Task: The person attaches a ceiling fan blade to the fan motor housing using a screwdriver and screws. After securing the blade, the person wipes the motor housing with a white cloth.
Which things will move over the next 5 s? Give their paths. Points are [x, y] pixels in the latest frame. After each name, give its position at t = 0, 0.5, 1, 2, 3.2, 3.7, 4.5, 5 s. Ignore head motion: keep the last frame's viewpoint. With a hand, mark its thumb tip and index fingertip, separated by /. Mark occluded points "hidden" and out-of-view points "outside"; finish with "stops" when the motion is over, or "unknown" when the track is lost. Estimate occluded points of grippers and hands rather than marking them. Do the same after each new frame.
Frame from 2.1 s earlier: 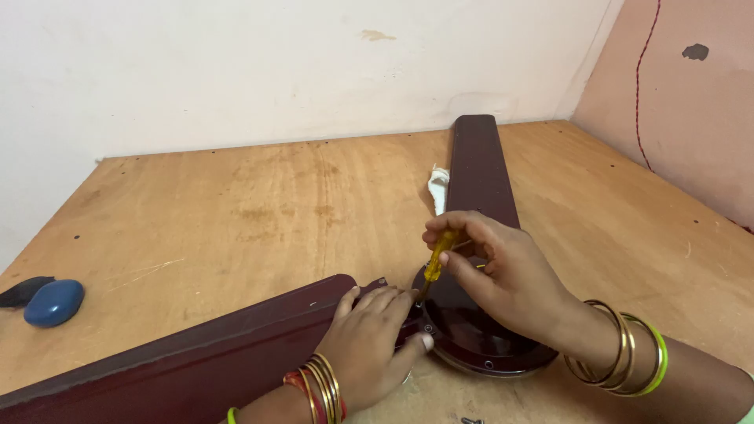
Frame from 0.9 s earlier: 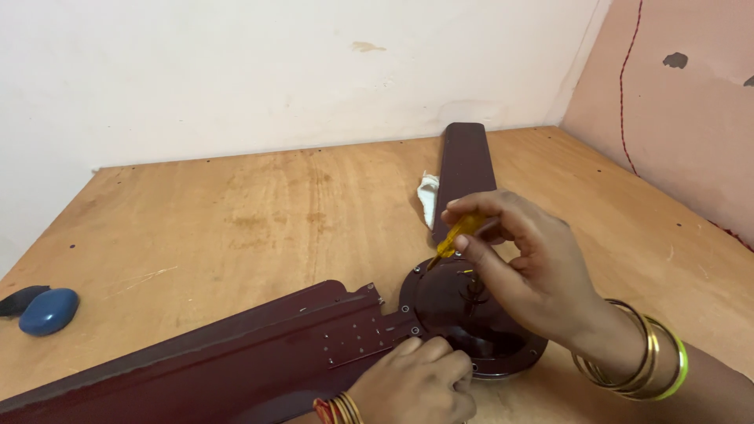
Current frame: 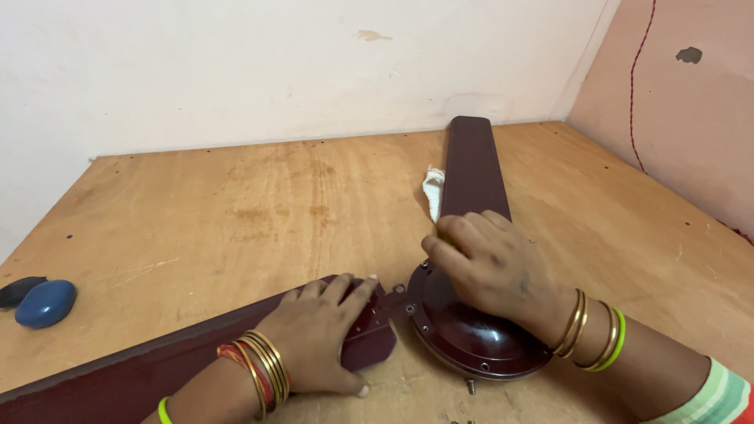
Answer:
maroon fan motor housing: [482, 323] [480, 318] [483, 313] [475, 313] [481, 308] [488, 325] [505, 341] [507, 337]
maroon fan blade: [177, 371] [161, 369] [157, 370] [185, 349] stops
maroon fan blade: [474, 174] [474, 174] [474, 174] [474, 188] [473, 185] [457, 193] [393, 205] [348, 220]
left hand: [361, 394]/[368, 276] [339, 378]/[332, 275] [345, 373]/[335, 278] [425, 317]/[395, 268] [433, 335]/[400, 277] [433, 339]/[405, 300] [435, 364]/[427, 359] [446, 383]/[436, 377]
right hand: [447, 253]/[432, 242] [441, 231]/[446, 224] [465, 200]/[471, 201] [505, 275]/[492, 254] [506, 252]/[518, 265] [507, 259]/[506, 270] [499, 271]/[489, 274] [508, 238]/[508, 259]

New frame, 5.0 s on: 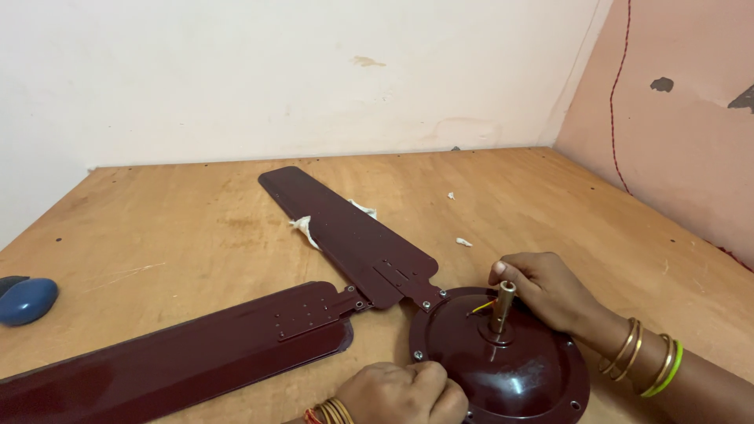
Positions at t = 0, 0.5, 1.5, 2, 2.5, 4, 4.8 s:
yellow screwdriver: hidden hidden [465, 290] [474, 297] [477, 301] [462, 304] [458, 293]
maroon fan motor housing: [500, 357] [508, 344] [488, 328] stops
maroon fan blade: [349, 237] [337, 239] [321, 221] stops
small metal screw: [418, 355] [418, 355] [418, 355] [418, 355] [425, 324] [425, 318] [417, 319]
left hand: [440, 402]/[430, 395] [488, 413]/[456, 394] [449, 379]/[414, 310] [454, 380]/[420, 313] [447, 374]/[423, 317] [465, 382]/[428, 310] [467, 387]/[430, 311]
right hand: [499, 260]/[499, 281] [566, 223]/[547, 229] [473, 298]/[468, 254] [483, 307]/[482, 264] [484, 308]/[486, 267] [463, 311]/[454, 279] [471, 298]/[462, 248]

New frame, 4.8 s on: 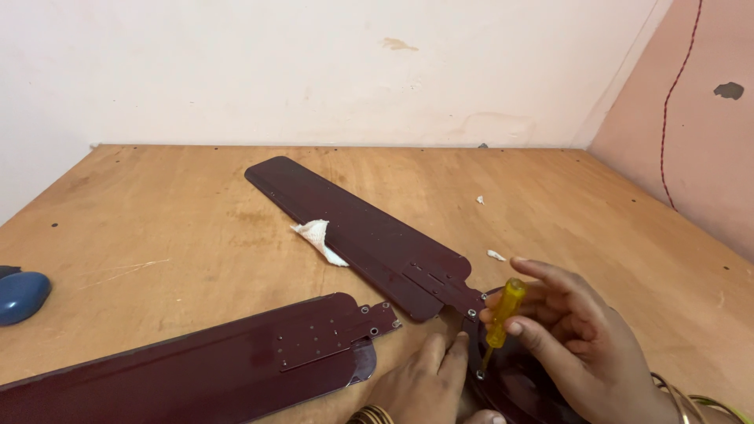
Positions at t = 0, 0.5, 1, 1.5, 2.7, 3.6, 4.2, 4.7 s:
yellow screwdriver: [502, 319] [519, 331] [510, 331] [507, 325] [503, 334] [529, 328] [533, 334] [547, 331]
left hand: [501, 422]/[458, 328] [500, 421]/[455, 331] [491, 420]/[452, 329] [489, 421]/[451, 331] [466, 388]/[472, 366] [471, 382]/[472, 367] [474, 383]/[469, 374] [485, 416]/[470, 408]
right hand: [518, 327]/[509, 267] [515, 344]/[522, 295] [508, 343]/[519, 298] [518, 336]/[514, 291] [525, 339]/[511, 302] [545, 335]/[554, 295] [548, 338]/[564, 302] [562, 333]/[592, 305]

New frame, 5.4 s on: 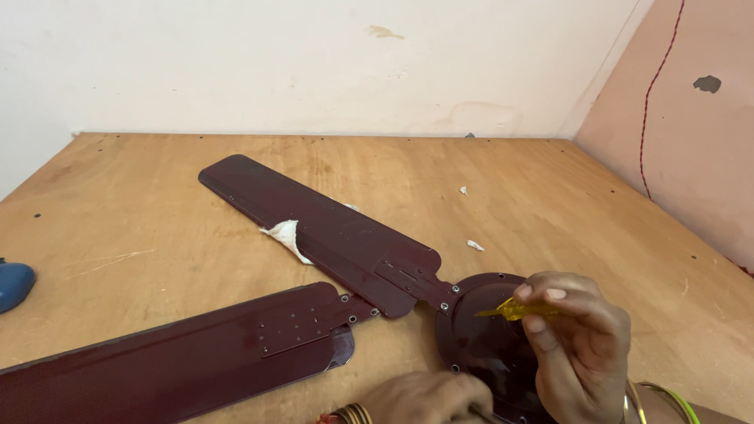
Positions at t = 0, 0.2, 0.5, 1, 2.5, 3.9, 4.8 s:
yellow screwdriver: [520, 310] [523, 300] [535, 315] [485, 315] [502, 295] [505, 332] [533, 320]
maroon fan motor housing: [514, 350] [514, 350] [514, 350] [510, 354] [537, 357] [535, 344] [535, 344]
maroon fan blade: [323, 232] [323, 232] [323, 232] [323, 232] [294, 213] [197, 407] [250, 385]
white cloth: [285, 238] [285, 238] [285, 238] [273, 257] [312, 240] stops
left hand: outside/[471, 411] [458, 404]/[447, 387] [421, 339]/[416, 303] [321, 282]/[284, 285] [432, 315]/[446, 264] [449, 419]/[429, 309] [426, 417]/[452, 311]
right hand: [530, 320]/[559, 299] [527, 317]/[551, 306] [492, 364]/[493, 358] [496, 316]/[479, 292] [513, 311]/[504, 287] [517, 339]/[521, 284] [544, 327]/[560, 284]

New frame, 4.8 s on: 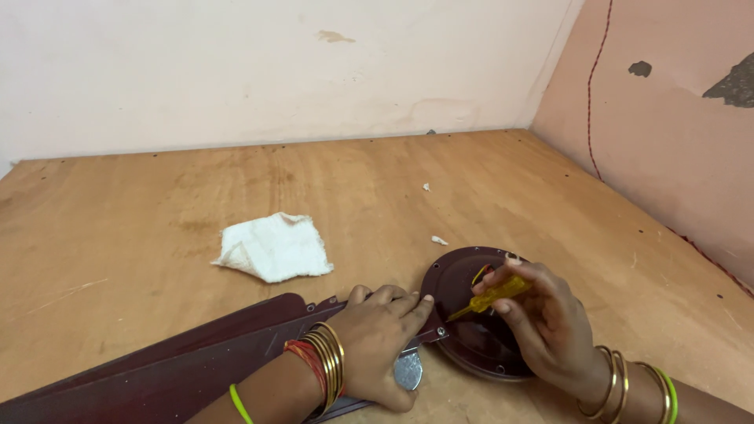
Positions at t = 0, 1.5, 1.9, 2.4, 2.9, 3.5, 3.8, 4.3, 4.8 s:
yellow screwdriver: [490, 297] [480, 298] [476, 301] [463, 303] [450, 300] [458, 296] [449, 295] [450, 292] [457, 302]
maroon fan blade: [218, 376] [236, 372] [226, 375] stops
left hand: [401, 397]/[421, 297] [415, 372]/[430, 304] [432, 405]/[426, 308] [430, 408]/[427, 308] [429, 409]/[427, 309] [432, 403]/[428, 310] [434, 405]/[427, 310] [428, 409]/[425, 312] [427, 408]/[425, 309]
right hand: [501, 303]/[510, 262] [487, 307]/[489, 264] [483, 314]/[484, 267] [473, 314]/[470, 260] [455, 309]/[444, 273] [459, 303]/[456, 268] [464, 300]/[444, 261] [464, 299]/[454, 265] [462, 310]/[461, 278]

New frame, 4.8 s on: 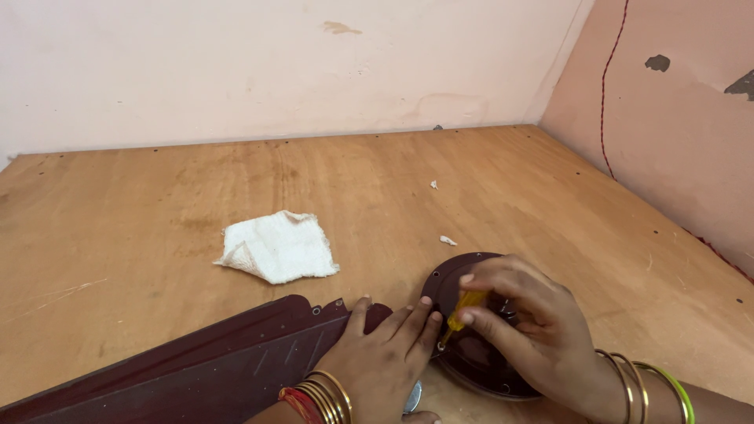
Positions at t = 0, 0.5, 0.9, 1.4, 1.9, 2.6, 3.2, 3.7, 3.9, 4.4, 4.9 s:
right hand: [469, 318]/[469, 285] [467, 319]/[467, 284] [477, 320]/[471, 286] [479, 325]/[468, 287] [481, 312]/[464, 284] [464, 327]/[463, 287] [474, 321]/[477, 286] [473, 328]/[473, 291] [476, 315]/[476, 286] [479, 321]/[495, 296] [483, 321]/[481, 291]

